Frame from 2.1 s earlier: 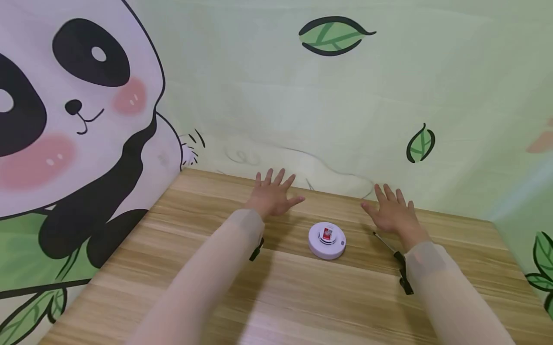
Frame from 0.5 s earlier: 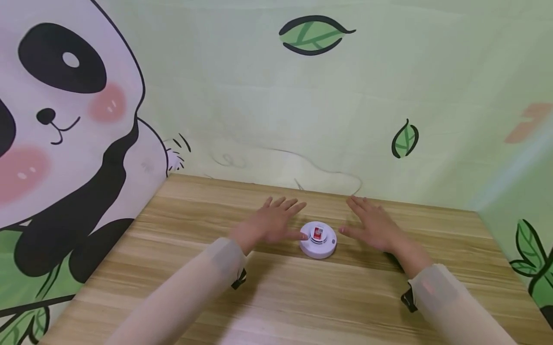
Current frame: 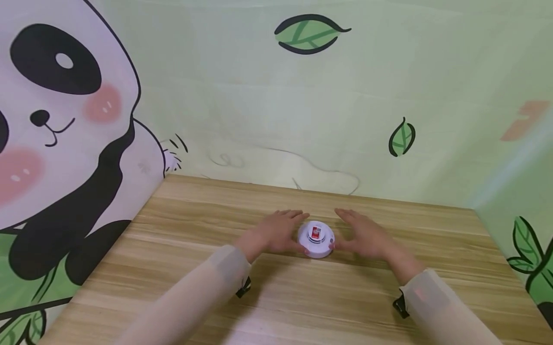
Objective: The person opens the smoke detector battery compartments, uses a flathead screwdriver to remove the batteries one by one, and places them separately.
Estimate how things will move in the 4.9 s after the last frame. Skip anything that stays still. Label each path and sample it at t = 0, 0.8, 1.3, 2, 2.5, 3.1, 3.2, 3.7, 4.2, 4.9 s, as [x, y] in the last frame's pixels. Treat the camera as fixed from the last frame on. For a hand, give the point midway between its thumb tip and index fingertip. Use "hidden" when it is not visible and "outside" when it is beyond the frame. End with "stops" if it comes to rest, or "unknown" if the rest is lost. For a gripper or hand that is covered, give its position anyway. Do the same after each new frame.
round white smoke detector: [316, 239] [317, 239] [317, 239] [319, 236] [319, 232] [317, 229] stops
right hand: [325, 223] [315, 234] [316, 234] [318, 231] [319, 227] [318, 225] [318, 225] stops

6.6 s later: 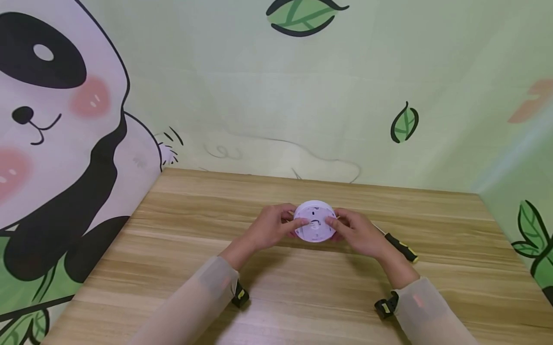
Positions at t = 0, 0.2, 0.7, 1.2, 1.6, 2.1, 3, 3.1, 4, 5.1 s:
round white smoke detector: [314, 221] [315, 222] [315, 226] [315, 236] [315, 238] [313, 236] [310, 229] stops
white plastic mounting plate: [314, 222] [315, 223] [315, 227] [316, 236] [316, 238] [314, 236] [310, 227] stops
left hand: [302, 218] [302, 219] [301, 220] [302, 226] [304, 231] [301, 232] [301, 224] stops
right hand: [318, 217] [318, 217] [318, 216] [315, 219] [313, 219] [312, 217] [307, 223] stops

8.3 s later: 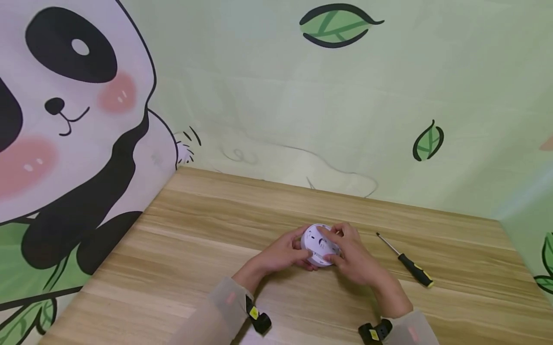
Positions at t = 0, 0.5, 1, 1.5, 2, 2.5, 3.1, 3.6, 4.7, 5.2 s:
white plastic mounting plate: [321, 243] [322, 243] [321, 242] [323, 232] [325, 228] [330, 223] [349, 222] [351, 230] [351, 238] [352, 238]
right hand: [315, 236] [315, 236] [316, 235] [321, 231] [325, 226] [330, 222] [347, 218] [348, 221] [348, 229] [347, 234]

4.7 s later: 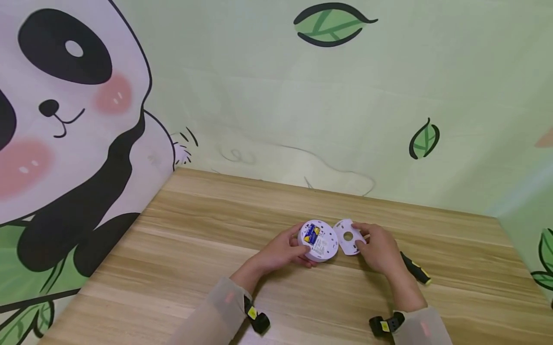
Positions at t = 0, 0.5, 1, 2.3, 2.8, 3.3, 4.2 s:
round white smoke detector: [318, 241] [318, 241] [318, 241] [316, 236] [315, 230] [312, 228] [306, 226]
black and yellow screwdriver: [412, 266] [412, 266] [412, 266] [412, 266] [412, 266] [412, 266] [398, 255]
blue and yellow battery: [312, 234] [312, 234] [312, 234] [309, 230] [307, 227] [304, 226] [297, 226]
right hand: [345, 228] [345, 233] [346, 233] [371, 229] [382, 236] [385, 241] [387, 253]

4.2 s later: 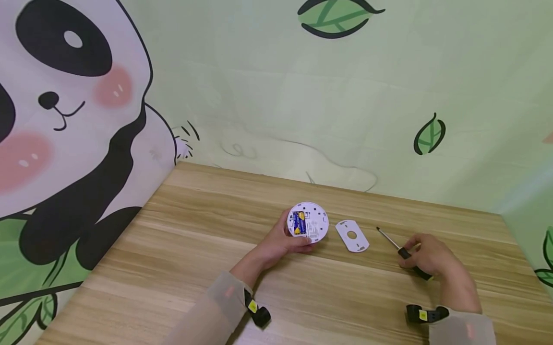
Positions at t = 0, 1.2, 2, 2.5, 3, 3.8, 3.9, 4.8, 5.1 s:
round white smoke detector: [308, 222] [307, 220] [308, 221] [308, 221] [309, 221] [305, 218] [304, 217] [297, 211] [295, 211]
black and yellow screwdriver: [404, 253] [379, 232] [351, 236] [345, 240] [341, 239] [334, 238] [334, 238] [327, 234] [325, 233]
blue and yellow battery: [299, 222] [299, 221] [303, 222] [304, 222] [304, 222] [300, 220] [298, 219] [290, 213] [289, 212]
left hand: [301, 220] [292, 205] [294, 209] [296, 209] [297, 210] [293, 208] [293, 208] [286, 206] [284, 205]
right hand: [389, 249] [366, 233] [338, 238] [333, 242] [328, 240] [323, 243] [323, 243] [315, 233] [313, 233]

